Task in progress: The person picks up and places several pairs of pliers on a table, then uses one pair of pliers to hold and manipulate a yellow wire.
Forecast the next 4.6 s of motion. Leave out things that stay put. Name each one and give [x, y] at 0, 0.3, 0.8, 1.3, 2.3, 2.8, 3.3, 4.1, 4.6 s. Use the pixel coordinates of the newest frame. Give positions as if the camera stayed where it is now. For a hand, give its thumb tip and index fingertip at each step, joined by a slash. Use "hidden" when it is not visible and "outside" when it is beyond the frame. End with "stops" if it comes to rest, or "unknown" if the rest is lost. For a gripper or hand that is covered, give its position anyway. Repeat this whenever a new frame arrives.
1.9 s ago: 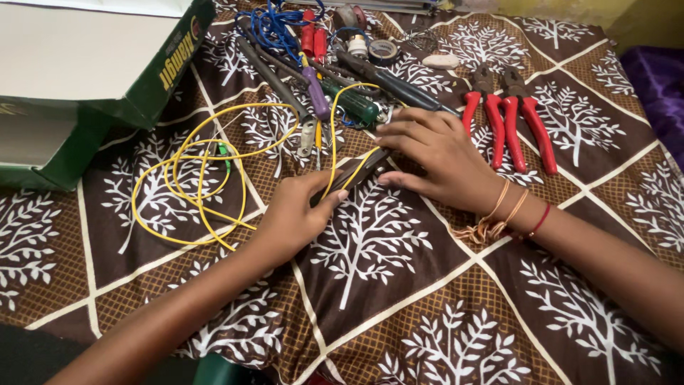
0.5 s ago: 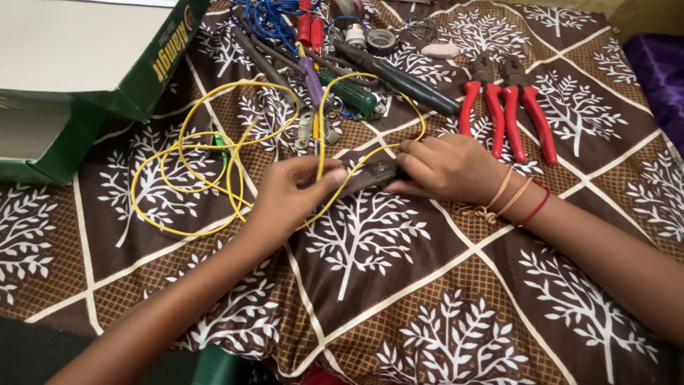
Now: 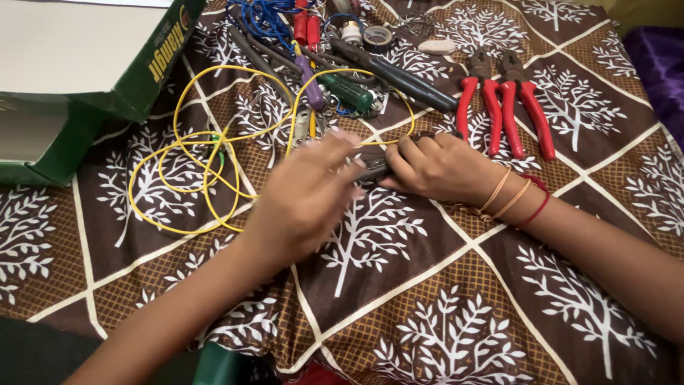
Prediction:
dark metal scissors: [372, 166] [369, 163] [372, 165] [360, 170] [356, 143] [349, 138] [351, 147] [353, 149] [353, 153]
large black-handled pliers: [390, 73] [390, 73] [390, 73] [390, 73] [390, 54] [447, 55] [412, 126] [446, 76] [414, 124]
left hand: [355, 188]/[354, 153] [341, 184]/[353, 158] [343, 186]/[351, 162] [351, 190]/[343, 168] [342, 166]/[333, 171] [339, 154]/[333, 172] [346, 167]/[336, 183] stops
right hand: [387, 181]/[400, 145] [384, 176]/[398, 141] [382, 176]/[405, 149] [375, 182]/[395, 157] [401, 97]/[428, 57] [447, 116]/[469, 40] [425, 188]/[419, 111] [451, 163]/[474, 62] [430, 194]/[427, 111]

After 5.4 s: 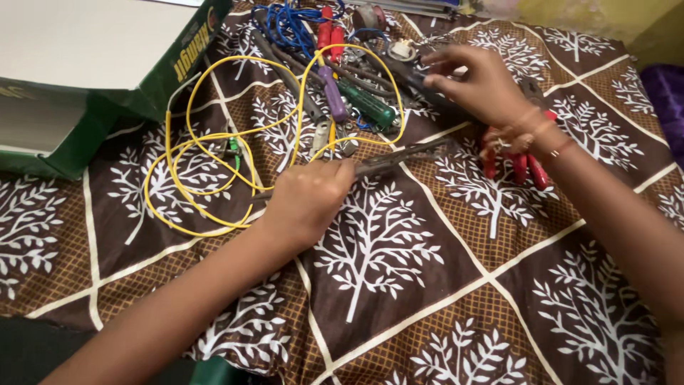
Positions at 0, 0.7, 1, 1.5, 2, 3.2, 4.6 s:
dark metal scissors: [372, 165] [374, 167] [381, 177] [383, 177] [385, 178] [382, 176] [370, 169]
yellow wire: [230, 135] [238, 134] stops
left hand: [340, 179]/[344, 173] [344, 183]/[349, 162] [351, 193]/[353, 168] [360, 186]/[355, 170] [351, 185]/[361, 158] [363, 192]/[338, 185] [366, 175]/[344, 202]
right hand: [425, 79]/[424, 58] [385, 181]/[406, 151] [390, 191]/[405, 156] [388, 190]/[406, 165] [399, 193]/[411, 166] [433, 172]/[419, 122] [398, 192]/[382, 175]

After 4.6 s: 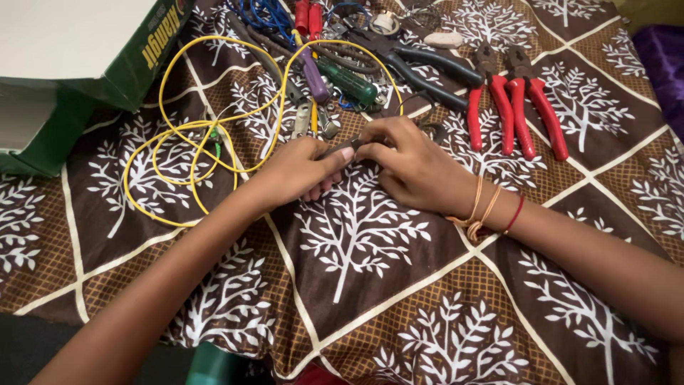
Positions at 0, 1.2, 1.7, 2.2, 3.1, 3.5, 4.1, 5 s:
dark metal scissors: [354, 147] [355, 142] [363, 139] [361, 147] [360, 124] [357, 118] [345, 106] [347, 111]
large black-handled pliers: [408, 61] [408, 61] [408, 61] [408, 61] [423, 64] [453, 77] [472, 206] [442, 121]
left hand: [350, 153]/[330, 182] [349, 151]/[328, 179] [346, 148]/[327, 179] [338, 150]/[326, 180] [332, 143]/[331, 132] [332, 135]/[319, 137] [327, 126]/[315, 120] [325, 135]/[321, 109]
right hand: [382, 167]/[364, 152] [366, 155]/[361, 130] [358, 268]/[317, 256] [428, 72]/[426, 63] [434, 89]/[451, 31] [466, 111]/[497, 46] [501, 151]/[502, 133] [446, 153]/[461, 96]

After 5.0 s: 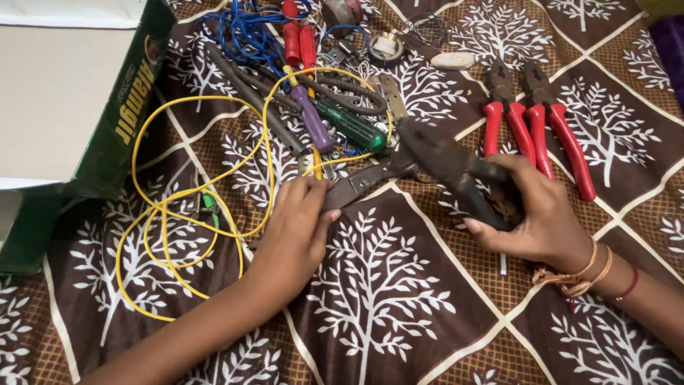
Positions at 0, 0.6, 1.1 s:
large black-handled pliers: [460, 169] [468, 198] [638, 136]
left hand: [335, 213]/[328, 183] [334, 215]/[330, 217] [345, 191]/[337, 222]
right hand: [474, 227]/[489, 161] [479, 251]/[498, 186] [578, 253]/[609, 157]

